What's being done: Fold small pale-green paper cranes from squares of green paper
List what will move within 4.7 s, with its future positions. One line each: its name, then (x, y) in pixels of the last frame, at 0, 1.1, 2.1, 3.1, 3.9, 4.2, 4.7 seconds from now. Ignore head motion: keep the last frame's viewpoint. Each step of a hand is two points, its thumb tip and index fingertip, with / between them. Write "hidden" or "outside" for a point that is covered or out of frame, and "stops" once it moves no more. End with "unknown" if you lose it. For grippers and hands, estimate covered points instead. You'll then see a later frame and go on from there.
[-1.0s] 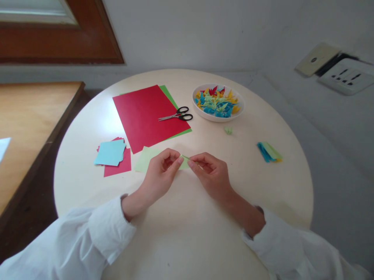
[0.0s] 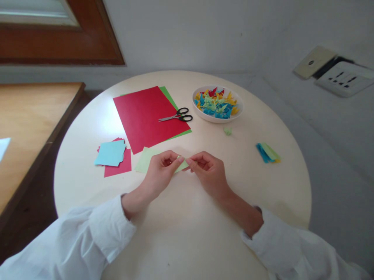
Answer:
pale-green folded paper crane: (182, 164) (183, 162) (181, 162) (182, 161) (185, 164) (188, 162) (189, 157)
left hand: (186, 157)/(180, 165) (183, 155)/(183, 161) (184, 154)/(177, 159) (189, 161)/(185, 166) (189, 166)/(188, 172) (186, 162)/(187, 169) (186, 162)/(188, 158)
right hand: (186, 161)/(189, 164) (194, 153)/(193, 153) (186, 160)/(187, 163) (186, 160)/(187, 161) (190, 160)/(192, 164) (190, 159)/(191, 158) (190, 153)/(192, 147)

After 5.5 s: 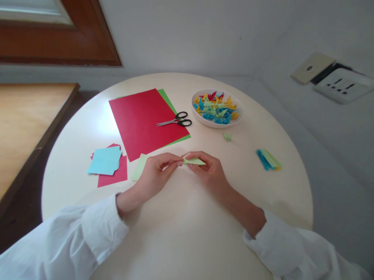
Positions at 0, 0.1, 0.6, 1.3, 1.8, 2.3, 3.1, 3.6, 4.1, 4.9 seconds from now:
left hand: (182, 162)/(184, 164) (180, 162)/(183, 164) (184, 163)/(182, 165) (185, 166)/(181, 162) (183, 165)/(182, 168) (184, 165)/(183, 167) (188, 167)/(180, 164) (194, 167)/(189, 168) stops
right hand: (186, 164)/(186, 160) (187, 164)/(187, 161) (187, 162)/(188, 162) (194, 160)/(193, 163) (191, 163)/(190, 164) (192, 162)/(191, 164) (194, 162)/(192, 164) (191, 164)/(190, 165) (191, 163)/(189, 165) (188, 164)/(187, 167)

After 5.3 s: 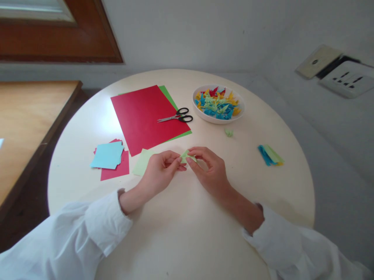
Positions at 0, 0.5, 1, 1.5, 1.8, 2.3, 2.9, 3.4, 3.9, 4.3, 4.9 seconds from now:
pale-green folded paper crane: (185, 156) (184, 156) (181, 160) (178, 161) (175, 159) (177, 161) (178, 161) stops
left hand: (188, 158)/(184, 164) (189, 157)/(181, 164) (184, 159)/(179, 149) (187, 162)/(184, 160) (185, 158)/(182, 161) stops

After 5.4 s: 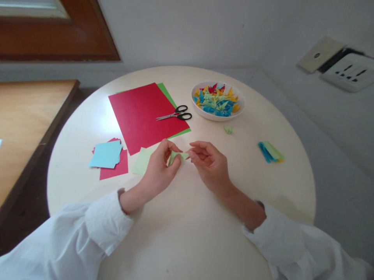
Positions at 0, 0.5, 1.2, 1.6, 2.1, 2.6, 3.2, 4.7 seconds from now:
pale-green folded paper crane: (179, 156) (177, 158) (183, 155) (184, 154) (183, 155) (182, 153) (182, 149) (181, 156)
right hand: (187, 154)/(189, 147) (186, 157)/(185, 153) (193, 156)/(190, 157) (190, 158)/(186, 155) (189, 157)/(181, 157) (187, 158)/(178, 156) (187, 156)/(179, 152) (187, 157)/(190, 164)

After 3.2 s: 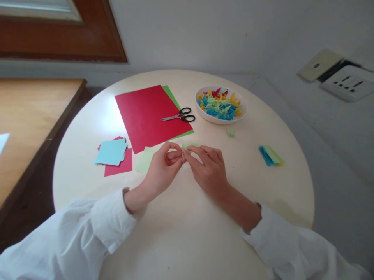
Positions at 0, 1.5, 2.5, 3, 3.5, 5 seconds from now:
pale-green folded paper crane: (186, 149) (184, 156) (188, 153) (193, 158) (196, 160) (196, 161)
left hand: (189, 159)/(181, 152) (181, 158)/(181, 157) (180, 154)/(181, 149) (181, 159)/(185, 157) (187, 161)/(187, 164) (187, 163)/(183, 162)
right hand: (190, 157)/(183, 152) (190, 158)/(193, 164) (194, 156)/(192, 155) (188, 163)/(189, 157) (189, 162)/(190, 162) (192, 161)/(191, 163)

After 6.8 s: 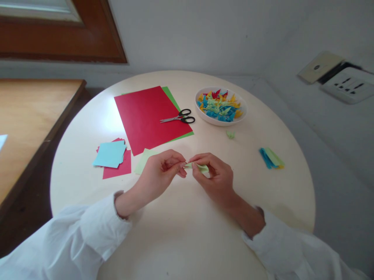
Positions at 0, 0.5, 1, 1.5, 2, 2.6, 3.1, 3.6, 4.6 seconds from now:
pale-green folded paper crane: (197, 166) (196, 168) (199, 169) (198, 168) (190, 159) (188, 160) (190, 160) (189, 163) (179, 164)

